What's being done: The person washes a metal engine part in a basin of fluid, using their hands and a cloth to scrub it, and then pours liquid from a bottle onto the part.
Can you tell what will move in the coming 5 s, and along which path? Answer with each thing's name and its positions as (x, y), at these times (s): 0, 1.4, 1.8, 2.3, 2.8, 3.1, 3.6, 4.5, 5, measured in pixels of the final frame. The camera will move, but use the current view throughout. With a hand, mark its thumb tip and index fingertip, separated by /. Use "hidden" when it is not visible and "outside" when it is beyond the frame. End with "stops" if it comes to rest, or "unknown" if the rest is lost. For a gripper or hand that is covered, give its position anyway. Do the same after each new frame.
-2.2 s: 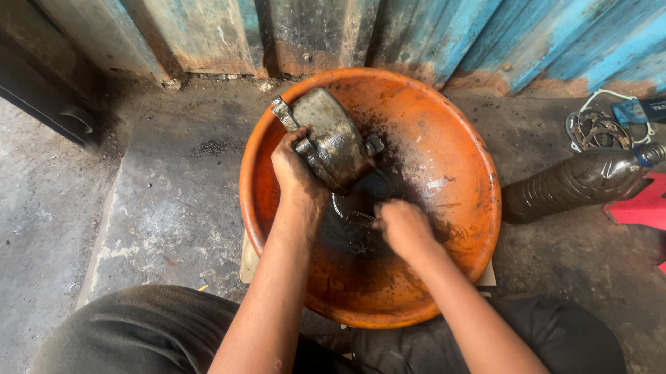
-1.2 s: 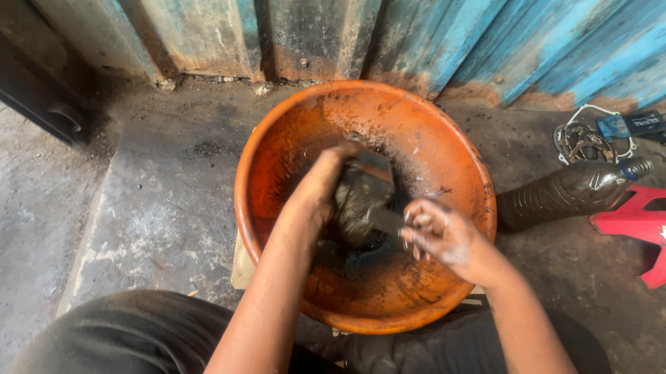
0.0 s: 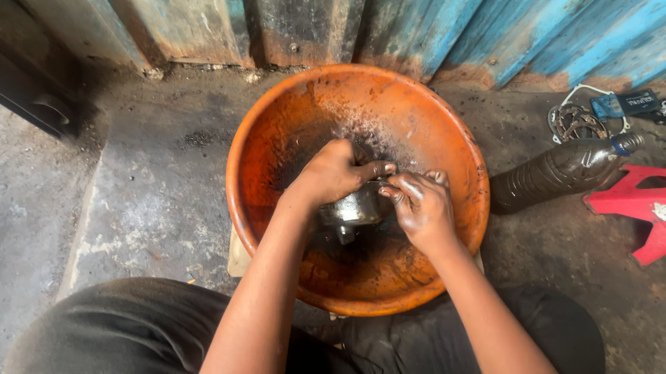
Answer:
greasy metal engine cover: (354, 202) (362, 180) (361, 179) (362, 180) (360, 183) (360, 185) (360, 182) (363, 193) (360, 192)
flat metal scraper blade: (401, 184) (411, 167) (409, 165) (406, 169) (407, 170) (409, 171) (407, 178) stops
left hand: (389, 175)/(376, 176) (369, 152)/(365, 167) (367, 146)/(362, 162) (370, 148)/(369, 159) (367, 146)/(370, 156) (365, 147)/(367, 160) (366, 146)/(367, 159) (375, 154)/(366, 165) (375, 154)/(368, 164)
right hand: (394, 194)/(394, 189) (401, 168)/(416, 163) (390, 161)/(407, 166) (388, 173)/(407, 174) (382, 180)/(404, 181) (385, 175)/(407, 176) (376, 189)/(395, 194) (379, 187)/(400, 186) (377, 191)/(399, 197)

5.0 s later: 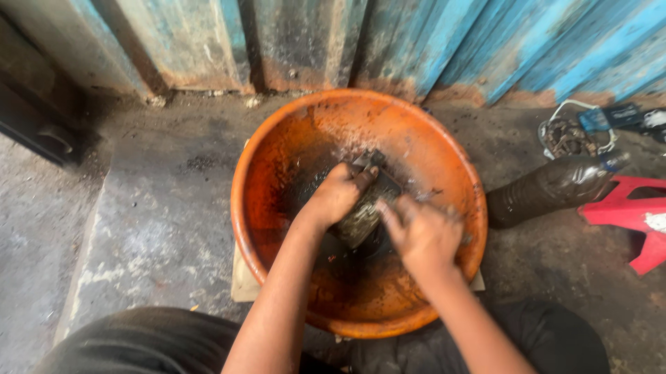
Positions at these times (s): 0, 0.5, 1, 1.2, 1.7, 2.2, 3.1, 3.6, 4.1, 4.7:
greasy metal engine cover: (363, 208) (367, 206) (366, 204) (362, 208) (363, 209) (364, 208) (363, 191) (359, 202) (367, 208) (368, 206)
flat metal scraper blade: (410, 195) (429, 182) (432, 183) (414, 196) (411, 195) (413, 193) (420, 187) (414, 193) (412, 194) (411, 202)
left hand: (377, 171)/(370, 181) (375, 173)/(367, 181) (373, 173)/(366, 184) (373, 171)/(367, 180) (371, 164)/(362, 184) (369, 163)/(367, 178) (351, 185)/(339, 181) (359, 175)/(353, 188) (372, 178)/(367, 186) (375, 178)/(367, 185)
right hand: (380, 207)/(401, 212) (414, 176)/(431, 189) (420, 175)/(428, 190) (387, 192)/(401, 198) (386, 195)/(411, 191) (390, 192)/(415, 188) (402, 178)/(417, 184) (397, 188)/(403, 189) (389, 186)/(408, 187) (396, 204)/(401, 199)

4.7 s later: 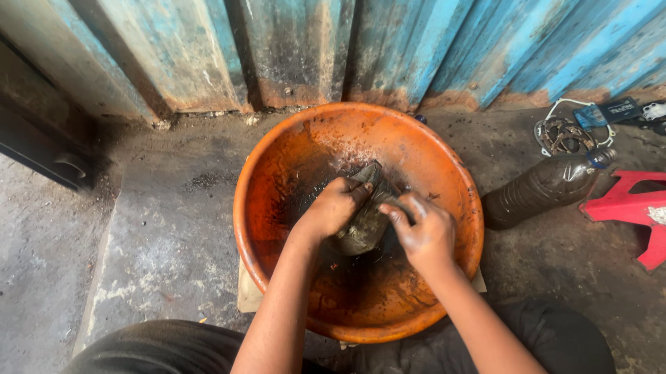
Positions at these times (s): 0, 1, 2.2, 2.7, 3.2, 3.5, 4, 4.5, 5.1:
flat metal scraper blade: (404, 209) (418, 221) (428, 222) (427, 219) (426, 218) (427, 217) (424, 218) (403, 194) (407, 210)
right hand: (389, 211)/(394, 206) (409, 215)/(405, 206) (418, 218)/(408, 215) (420, 212)/(410, 212) (416, 215)/(410, 210) (420, 213)/(412, 212) (431, 188)/(401, 191) (402, 199)/(404, 182) (390, 210)/(394, 200)

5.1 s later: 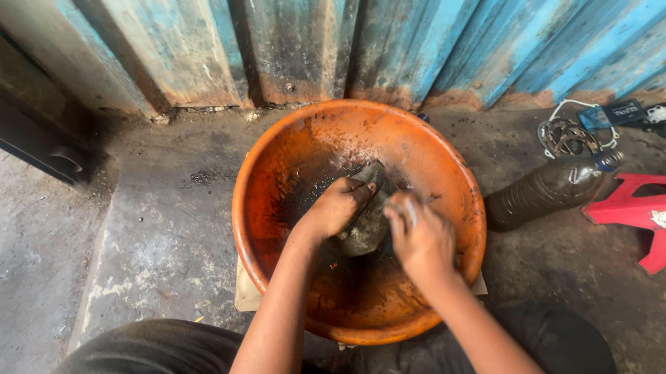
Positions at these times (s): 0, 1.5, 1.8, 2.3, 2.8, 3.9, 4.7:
greasy metal engine cover: (363, 215) (364, 217) (362, 209) (363, 211) (368, 214) (365, 195) (362, 196)
flat metal scraper blade: (408, 211) (407, 210) (400, 201) (400, 215) (399, 218) (381, 227) (425, 197)
left hand: (374, 187)/(372, 199) (375, 189)/(373, 193) (370, 184)/(370, 192) (369, 183)/(362, 195) (383, 190)/(379, 194) (357, 178)/(349, 185) (351, 172)/(338, 180)
right hand: (391, 210)/(395, 201) (392, 211)/(392, 215) (400, 200)/(394, 199) (381, 209)/(384, 213) (391, 222)/(391, 224) (368, 227)/(379, 227) (420, 190)/(419, 190)

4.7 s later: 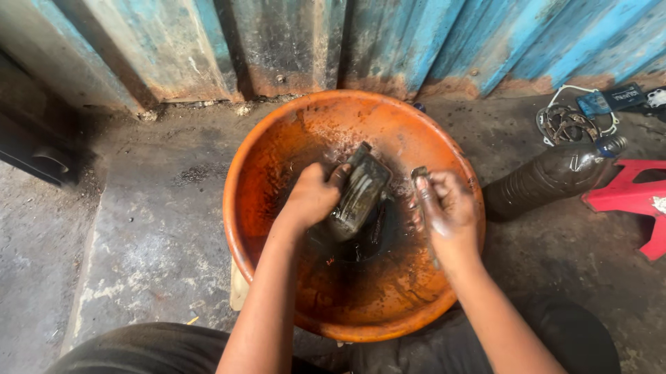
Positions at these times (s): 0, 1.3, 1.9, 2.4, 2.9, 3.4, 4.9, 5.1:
flat metal scraper blade: (424, 192) (391, 214) (442, 185) (419, 180) (446, 156) (444, 157) (369, 241) (369, 241)
left hand: (347, 168)/(333, 176) (344, 165)/(337, 172) (351, 170)/(344, 175) (353, 170)/(346, 177) (352, 173)/(344, 179) (351, 174)/(343, 180) (356, 178)/(348, 183) (353, 177)/(331, 182)
right hand: (417, 185)/(417, 185) (394, 218)/(399, 219) (407, 204)/(411, 184) (387, 201)/(387, 194) (385, 193)/(388, 189) (381, 200)/(384, 202) (436, 201)/(433, 190) (454, 204)/(454, 201)

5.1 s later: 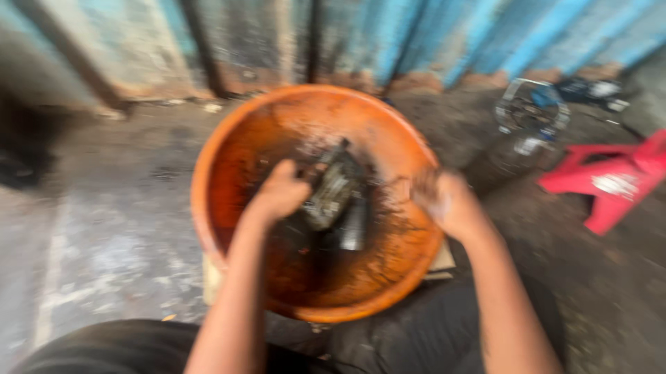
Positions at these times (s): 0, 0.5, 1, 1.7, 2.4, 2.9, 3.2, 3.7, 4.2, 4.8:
greasy metal engine cover: (333, 189) (330, 188) (328, 192) (321, 193) (326, 188) (318, 190) (321, 190) (318, 189) (322, 191) (324, 191)
flat metal scraper blade: (353, 226) (353, 226) (353, 226) (353, 226) (353, 226) (353, 226) (353, 226) (353, 226) (351, 223) (394, 166)
plastic bottle of dark fluid: (507, 163) (485, 169) (496, 184) (400, 281) (428, 247) (521, 184) (517, 195) (520, 192) (514, 193) (514, 193)
left hand: (320, 170)/(299, 176) (320, 167)/(302, 171) (320, 170)/(305, 171) (320, 171)/(315, 176) (317, 164)/(314, 169) (306, 162)/(299, 163) (310, 160)/(303, 163) (307, 160)/(302, 166) (308, 162)/(301, 168) (317, 164)/(307, 170)
right hand: (413, 191)/(413, 188) (520, 140)/(543, 129) (536, 128)/(537, 136) (323, 206)/(337, 219) (435, 139)/(430, 150) (575, 149)/(567, 159) (567, 157)/(559, 166) (576, 158)/(566, 164) (355, 219)/(366, 211) (392, 175)/(396, 163)

